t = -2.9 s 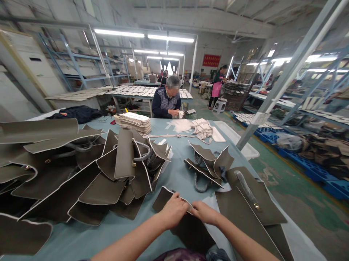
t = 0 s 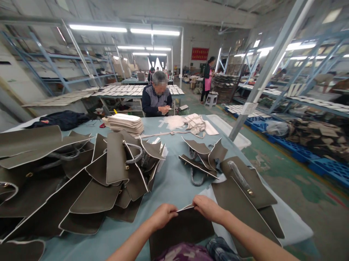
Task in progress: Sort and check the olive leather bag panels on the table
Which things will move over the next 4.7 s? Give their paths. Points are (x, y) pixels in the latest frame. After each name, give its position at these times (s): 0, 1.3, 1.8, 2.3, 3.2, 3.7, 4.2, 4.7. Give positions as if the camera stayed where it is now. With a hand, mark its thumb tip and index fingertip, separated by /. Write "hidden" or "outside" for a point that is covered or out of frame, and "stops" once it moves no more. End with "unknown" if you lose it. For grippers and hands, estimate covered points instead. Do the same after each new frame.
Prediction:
olive leather bag panel: (181, 231) (185, 226) (181, 217) (162, 194) (155, 197) stops
olive leather bag panel: (198, 167) (198, 167) (198, 167) (194, 164) (177, 181) (182, 198) (189, 195) (196, 199)
left hand: (177, 215)/(179, 218) (179, 211)/(179, 215) (174, 205)/(172, 210) (147, 187)/(151, 182) (178, 192)/(177, 187) (175, 209)/(174, 196) (183, 205)/(182, 193) (186, 199)/(177, 188)
right hand: (196, 208)/(194, 207) (189, 209)/(190, 212) (183, 204)/(184, 209) (205, 174)/(204, 170) (185, 210)/(178, 203) (195, 181)/(192, 188) (200, 178)/(200, 184) (207, 189)/(208, 191)

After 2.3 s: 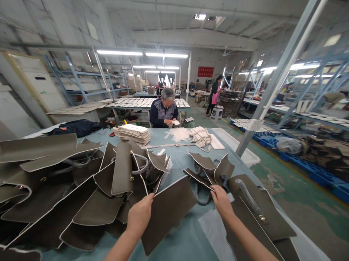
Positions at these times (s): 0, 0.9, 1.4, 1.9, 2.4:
olive leather bag panel: (168, 210) (160, 214) stops
olive leather bag panel: (200, 180) (182, 197) (186, 218) (194, 215) (201, 220)
left hand: (151, 201)/(156, 196) (182, 210)/(182, 204) (179, 229)/(178, 214) (188, 225)/(186, 211) (191, 219)/(181, 206)
right hand: (211, 192)/(210, 187) (190, 233)/(182, 223) (201, 199)/(198, 207) (207, 196)/(206, 202) (213, 209)/(215, 212)

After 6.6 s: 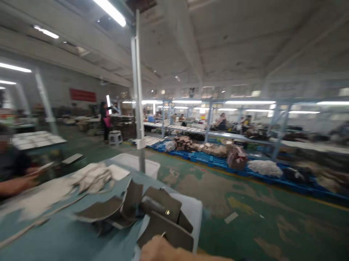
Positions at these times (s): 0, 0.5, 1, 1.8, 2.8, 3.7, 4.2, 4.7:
olive leather bag panel: (166, 232) (166, 232) (166, 232) (168, 250) outside outside outside outside
olive leather bag panel with wrapped handle: (162, 204) (162, 204) (162, 204) (162, 204) (162, 204) (162, 204) (164, 210) (154, 214)

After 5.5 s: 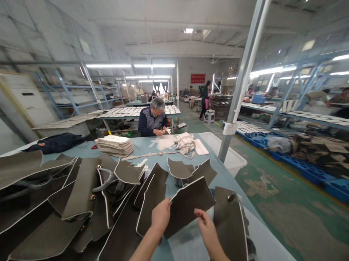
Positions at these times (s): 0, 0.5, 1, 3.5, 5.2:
olive leather bag panel with wrapped handle: (188, 205) (184, 212) (137, 187) (150, 201) hidden
olive leather bag panel: (229, 223) (229, 223) (228, 234) (199, 223) hidden
olive leather bag panel: (203, 171) (203, 171) (203, 171) (203, 171) (201, 160)
left hand: (170, 203)/(173, 204) (174, 221)/(177, 221) (130, 202)/(122, 195) (185, 222)/(189, 218) unknown
right hand: (197, 218)/(196, 212) (201, 204)/(196, 200) (230, 213)/(231, 204) (218, 205)/(209, 202) (210, 157)/(209, 157)

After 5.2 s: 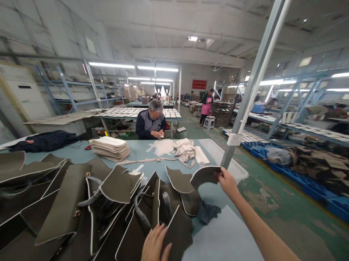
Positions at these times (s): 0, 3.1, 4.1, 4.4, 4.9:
olive leather bag panel: (206, 175) (158, 208) stops
olive leather bag panel: (180, 180) (166, 225) (119, 202) (125, 198) (135, 197)
olive leather bag panel: (191, 203) (191, 203) (193, 190) (191, 185) (180, 167)

